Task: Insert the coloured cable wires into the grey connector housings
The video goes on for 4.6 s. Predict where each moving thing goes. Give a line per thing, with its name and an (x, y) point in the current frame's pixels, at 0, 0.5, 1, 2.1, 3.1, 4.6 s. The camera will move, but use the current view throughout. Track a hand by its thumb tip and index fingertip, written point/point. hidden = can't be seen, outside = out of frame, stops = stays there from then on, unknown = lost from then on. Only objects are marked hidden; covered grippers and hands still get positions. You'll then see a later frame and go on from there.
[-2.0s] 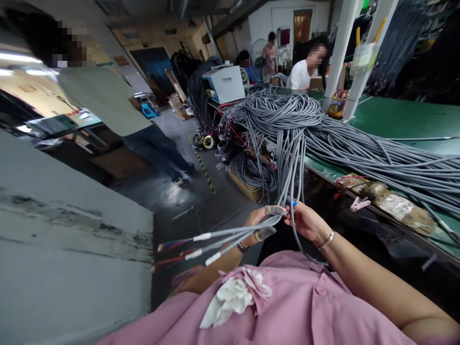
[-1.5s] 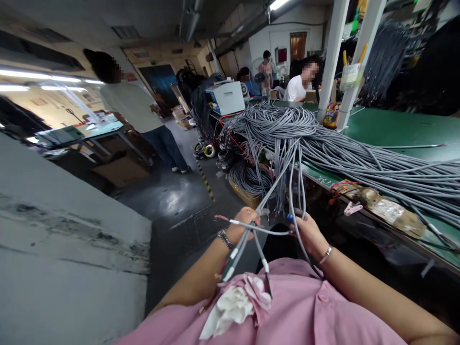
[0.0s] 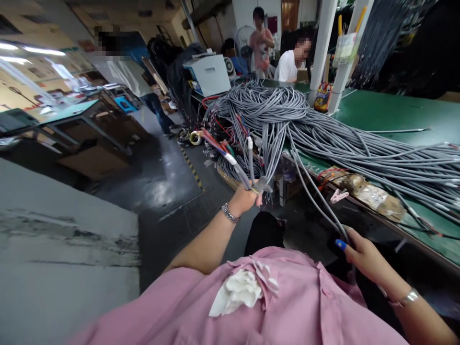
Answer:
bundle of grey cables with coloured wire ends: (248, 179) (338, 245) (292, 191) (313, 215) (318, 218) (313, 210)
left hand: (265, 184)/(262, 202) (327, 242)/(323, 241) (298, 205)/(294, 219) (320, 229)/(311, 237) (330, 231)/(323, 230) (328, 217)/(319, 225)

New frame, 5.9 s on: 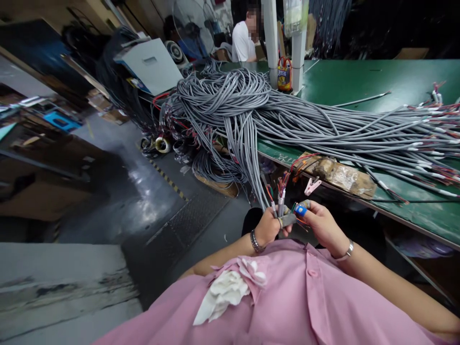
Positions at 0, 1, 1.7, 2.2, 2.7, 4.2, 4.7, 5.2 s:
bundle of grey cables with coloured wire ends: (280, 211) (283, 212) (279, 204) (291, 189) (291, 191) (290, 191) (289, 195) (291, 189)
left hand: (296, 215)/(291, 225) (298, 220)/(292, 229) (296, 218)/(288, 221) (306, 203)/(302, 205) (306, 204)/(301, 207) (307, 202)/(301, 208) (308, 208)/(301, 213) (310, 199)/(305, 204)
right hand: (298, 208)/(299, 213) (293, 212)/(297, 212) (321, 193)/(306, 202) (322, 178)/(308, 185) (323, 177)/(309, 184) (321, 179)/(312, 185) stops

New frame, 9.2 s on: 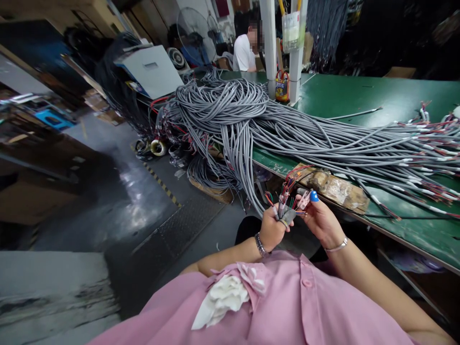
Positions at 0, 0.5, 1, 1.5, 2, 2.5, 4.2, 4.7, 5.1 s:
bundle of grey cables with coloured wire ends: (280, 209) (277, 212) (290, 223) (282, 219) (274, 216) (268, 212) (284, 207) stops
left hand: (294, 211)/(291, 217) (291, 217)/(287, 223) (302, 237)/(294, 241) (298, 228)/(295, 237) (289, 223)/(291, 233) (285, 216)/(286, 225) (301, 213)/(301, 224) (300, 220)/(299, 230) (301, 215)/(299, 225)
right hand: (313, 193)/(302, 197) (313, 201)/(300, 209) (295, 223)/(292, 227) (298, 224)/(298, 228) (293, 220)/(294, 224) (294, 222)/(296, 225) (319, 192)/(302, 202) (322, 192)/(304, 199) (317, 195)/(302, 199)

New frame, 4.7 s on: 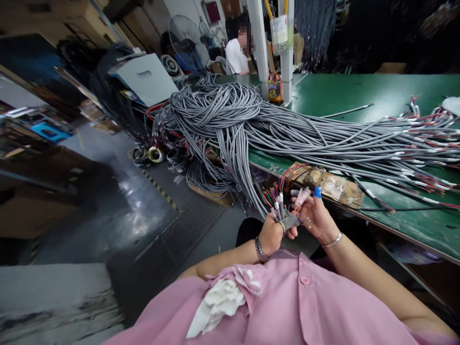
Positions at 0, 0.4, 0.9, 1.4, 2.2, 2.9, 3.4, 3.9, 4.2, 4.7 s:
bundle of grey cables with coloured wire ends: (280, 209) (278, 208) (279, 207) (276, 210) (280, 206) (283, 216) (279, 213) (273, 211) (269, 210) (276, 204)
left hand: (296, 217)/(296, 228) (296, 213)/(296, 223) (295, 212)/(296, 222) (293, 214)/(294, 225) (292, 209)/(293, 218) (298, 224)/(294, 234) (294, 218)/(291, 227) (288, 217)/(289, 226) (286, 215)/(288, 224) (294, 211)/(296, 220)
right hand: (316, 189)/(299, 197) (312, 192)/(298, 197) (311, 187)/(299, 195) (313, 189)/(300, 197) (311, 190)/(302, 196) (295, 215)/(295, 218) (299, 220)/(299, 223) (293, 213)/(297, 217) (310, 198)/(303, 206) unknown

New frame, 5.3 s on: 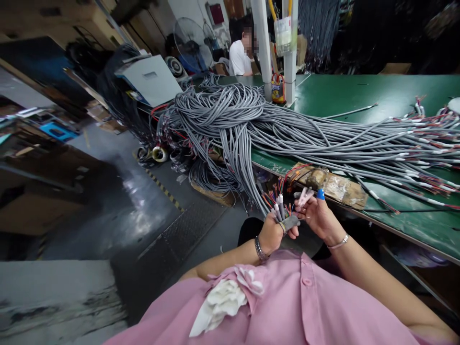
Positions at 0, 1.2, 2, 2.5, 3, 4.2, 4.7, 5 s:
right hand: (320, 190)/(302, 198) (311, 195)/(307, 195) (313, 194)/(309, 196) (308, 207)/(300, 215) (301, 214)/(300, 218) (313, 189)/(304, 197) (314, 190)/(304, 196) (319, 190)/(303, 198)

